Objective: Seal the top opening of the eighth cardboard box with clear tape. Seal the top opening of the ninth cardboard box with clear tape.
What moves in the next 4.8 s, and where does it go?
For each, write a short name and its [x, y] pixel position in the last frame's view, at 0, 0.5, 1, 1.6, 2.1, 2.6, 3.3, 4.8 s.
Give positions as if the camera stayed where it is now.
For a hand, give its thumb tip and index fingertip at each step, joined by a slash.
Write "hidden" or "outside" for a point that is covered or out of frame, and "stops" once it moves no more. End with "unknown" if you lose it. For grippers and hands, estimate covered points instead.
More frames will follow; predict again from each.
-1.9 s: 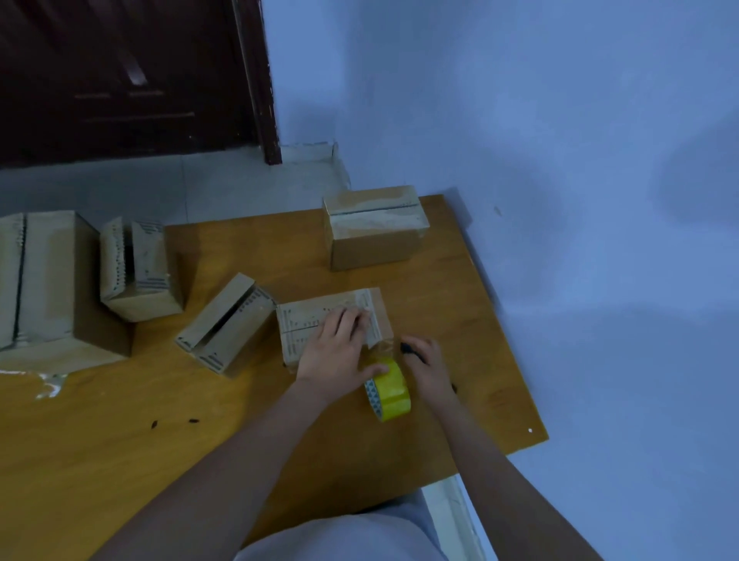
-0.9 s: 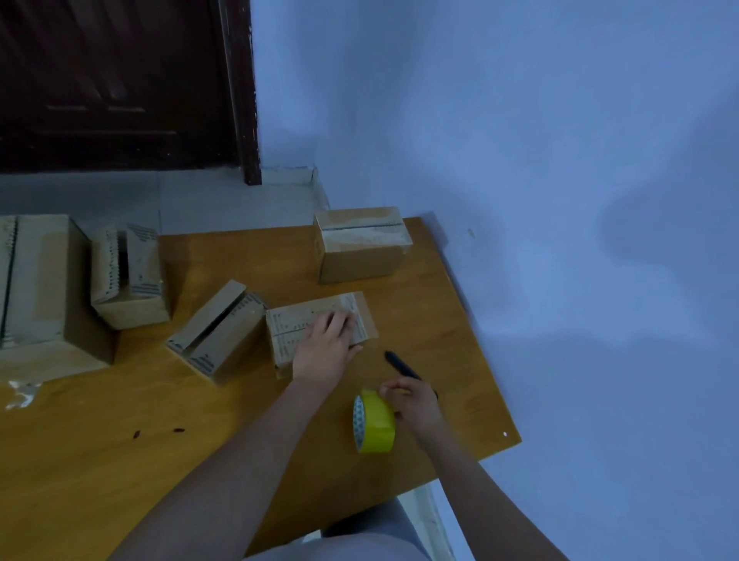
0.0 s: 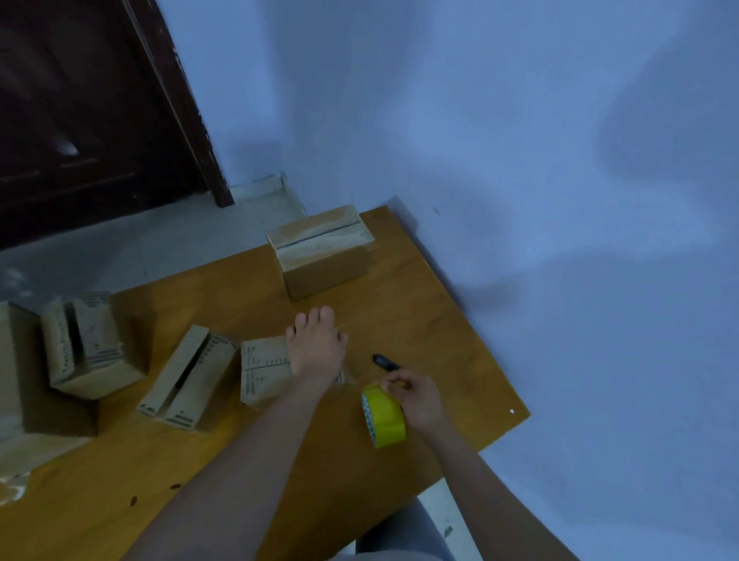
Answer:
yellowish roll of clear tape: [383, 415] [383, 419] [382, 425] [380, 434] [379, 437] [388, 419] [390, 401] [355, 414]
left hand: [338, 326]/[329, 322] [350, 324]/[343, 332] [348, 352]/[342, 361] [339, 400]/[330, 389] [345, 371]/[351, 350] [299, 414]/[312, 428] [361, 371]/[348, 330] [322, 308]/[320, 321]
right hand: [383, 383]/[381, 387] [383, 386]/[380, 389] [382, 390]/[381, 396] [381, 395]/[381, 404] [380, 400]/[377, 409] [388, 387]/[384, 391] [387, 360]/[384, 365] [346, 394]/[343, 404]

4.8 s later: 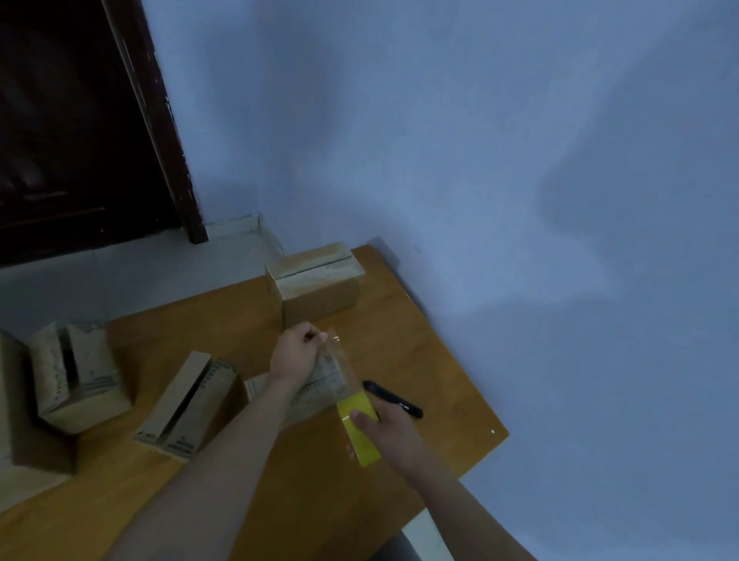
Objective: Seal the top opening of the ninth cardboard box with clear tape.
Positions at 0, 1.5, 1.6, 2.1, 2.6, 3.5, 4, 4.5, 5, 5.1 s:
yellowish roll of clear tape: [360, 429] [360, 430] [356, 432] [355, 446] [355, 453] [356, 454] [356, 453] [354, 454] [362, 457] [372, 447]
black utility knife: [394, 399] [394, 399] [394, 399] [394, 399] [394, 399] [373, 419] [394, 411] [399, 406] stops
left hand: [323, 333]/[321, 345] [317, 341]/[306, 332] [323, 321]/[318, 310] [344, 396]/[326, 378] [355, 416]/[329, 359] [356, 420]/[337, 363] [356, 422]/[337, 363] [348, 395]/[338, 359] [339, 398]/[328, 374] [337, 408]/[334, 371]
right hand: [353, 410]/[348, 421] [351, 409]/[344, 415] [347, 410]/[341, 422] [349, 422]/[345, 448] [377, 404]/[385, 402] [375, 426]/[373, 421] [392, 411]/[393, 403] [349, 421]/[343, 422] [361, 430]/[360, 429] [377, 422]/[376, 421]

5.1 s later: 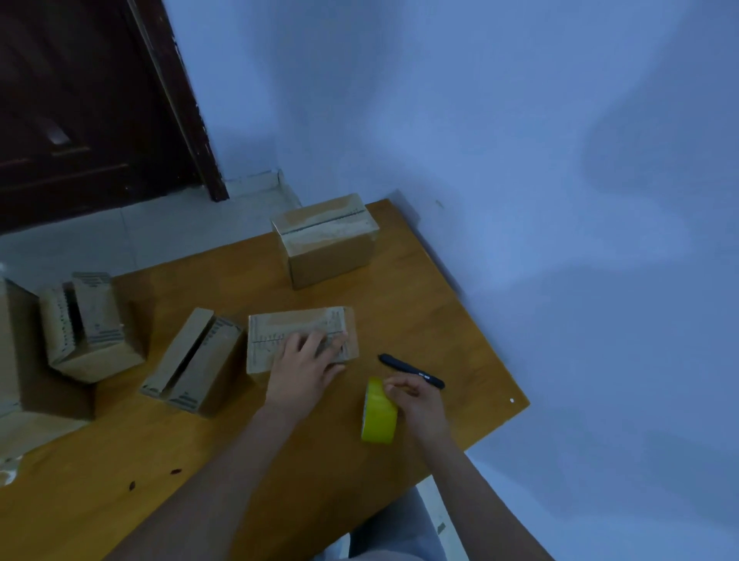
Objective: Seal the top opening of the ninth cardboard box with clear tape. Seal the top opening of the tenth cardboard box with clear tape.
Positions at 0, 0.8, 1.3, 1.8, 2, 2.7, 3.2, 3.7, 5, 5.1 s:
small printed cardboard box: [299, 342] [294, 346] [293, 345] [294, 346] [294, 348] [294, 348] [297, 346] [312, 322] [320, 359] [320, 359]
yellowish roll of clear tape: [379, 412] [386, 405] [386, 406] [383, 407] [382, 408] [380, 411] [385, 399] [400, 398] [388, 362] [384, 361]
left hand: [343, 370]/[340, 332] [354, 312]/[344, 312] [361, 314]/[350, 325] [337, 369]/[349, 354] [336, 383]/[345, 365] [352, 355]/[347, 339] [264, 349]/[246, 333] [263, 319]/[261, 345] [368, 335]/[343, 340] [357, 331]/[335, 343]
right hand: [385, 386]/[383, 386] [387, 378]/[385, 377] [388, 378]/[385, 379] [387, 377]/[383, 379] [386, 377]/[381, 380] [387, 381]/[382, 384] [360, 368]/[370, 370] [382, 375]/[395, 378] [353, 328]/[349, 334] [346, 327]/[344, 332]

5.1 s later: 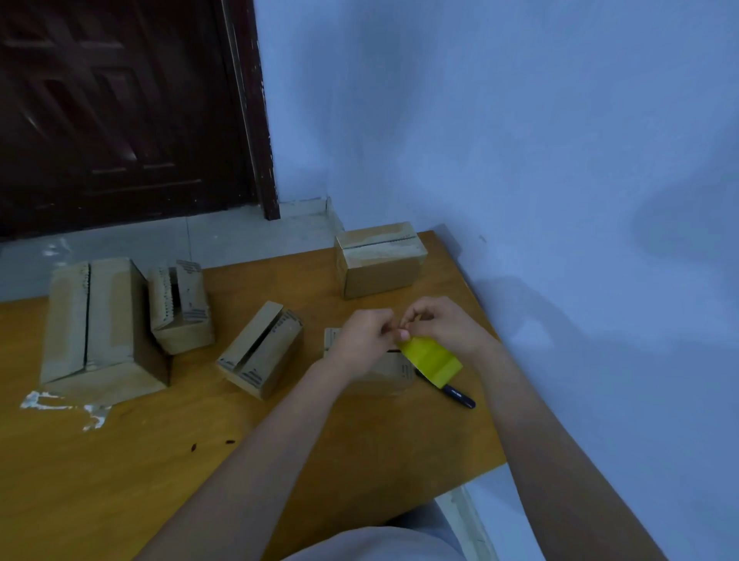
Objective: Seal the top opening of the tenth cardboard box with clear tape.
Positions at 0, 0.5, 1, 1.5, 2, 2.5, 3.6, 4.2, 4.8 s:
small printed cardboard box: [369, 360] [369, 360] [369, 360] [369, 360] [369, 360] [369, 360] [361, 359] [351, 349] [359, 344]
yellowish roll of clear tape: [432, 361] [391, 324] [437, 349] [435, 354] [433, 356] [432, 358] [420, 393] [404, 410] [403, 422]
left hand: [410, 332]/[390, 340] [357, 318]/[361, 330] [317, 325]/[325, 337] [323, 335]/[327, 348] [321, 336]/[326, 357] [317, 342]/[317, 366] [334, 344]/[323, 335] [373, 354]/[347, 325] [402, 383]/[369, 365]
right hand: [401, 328]/[400, 331] [408, 316]/[405, 326] [421, 330]/[436, 343] [409, 339]/[422, 332] [404, 341]/[413, 331] [403, 343]/[414, 338] [404, 361]/[422, 383] [398, 394]/[415, 413] [399, 392]/[392, 404]

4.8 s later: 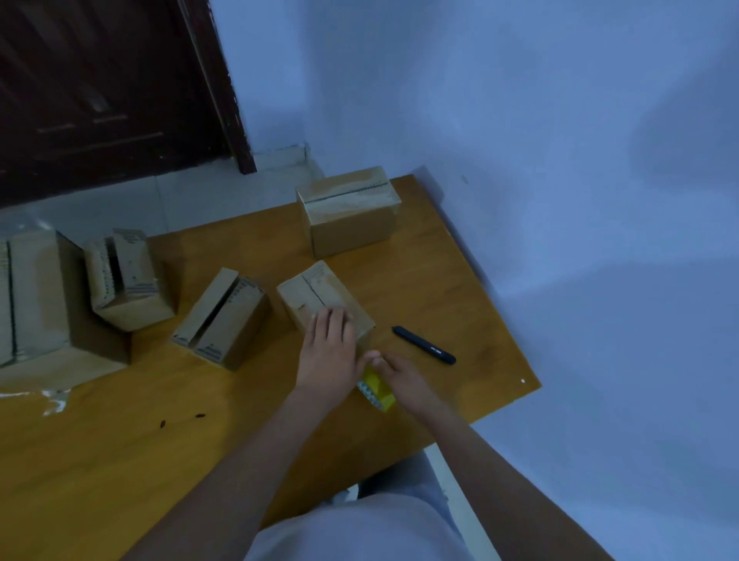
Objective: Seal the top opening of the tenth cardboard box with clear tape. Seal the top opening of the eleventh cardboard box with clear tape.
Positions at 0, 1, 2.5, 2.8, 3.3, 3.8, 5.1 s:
small printed cardboard box: [326, 309] [325, 307] [325, 307] [325, 307] [325, 341] [339, 353] [339, 353]
yellowish roll of clear tape: [376, 386] [379, 381] [376, 381] [375, 392] [422, 370] [425, 348] [414, 389]
black utility knife: [424, 345] [408, 354] [419, 334] stops
left hand: [373, 348]/[339, 329] [375, 356]/[341, 318] [364, 342]/[343, 318] [358, 339]/[344, 319] [380, 349]/[348, 316] [406, 313]/[388, 327] [355, 282]/[345, 300]
right hand: [370, 356]/[365, 368] [414, 356]/[408, 347] [367, 356]/[367, 354] [377, 375]/[377, 373] [415, 347]/[413, 346] [406, 311]/[399, 306] [408, 363]/[428, 388]

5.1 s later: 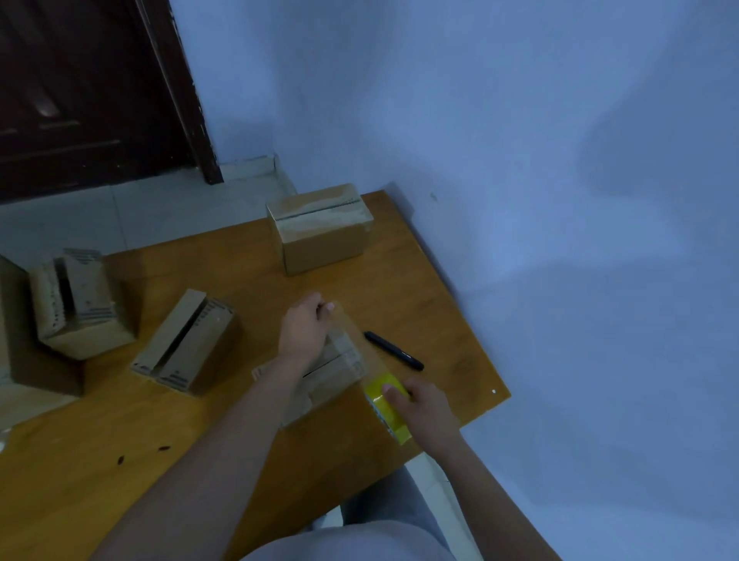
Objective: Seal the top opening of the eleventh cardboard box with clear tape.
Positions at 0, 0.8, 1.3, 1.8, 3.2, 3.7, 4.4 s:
small printed cardboard box: [312, 375] [312, 375] [312, 375] [304, 354] [307, 349] stops
yellowish roll of clear tape: [390, 408] [378, 406] [373, 408] [362, 397] [369, 405] stops
black utility knife: [394, 350] [394, 350] [394, 350] [394, 350] [408, 382] [421, 368] [412, 364]
left hand: [329, 301]/[319, 319] [333, 315]/[329, 326] [329, 309]/[327, 311] [355, 363]/[336, 342] [371, 391]/[337, 337] [372, 392]/[340, 327] [370, 382]/[339, 333]
right hand: [384, 382]/[404, 407] [372, 381]/[381, 404] [367, 379]/[366, 392] [364, 381]/[355, 389] [416, 388]/[417, 385] [421, 369]/[428, 370] [363, 378]/[359, 370]

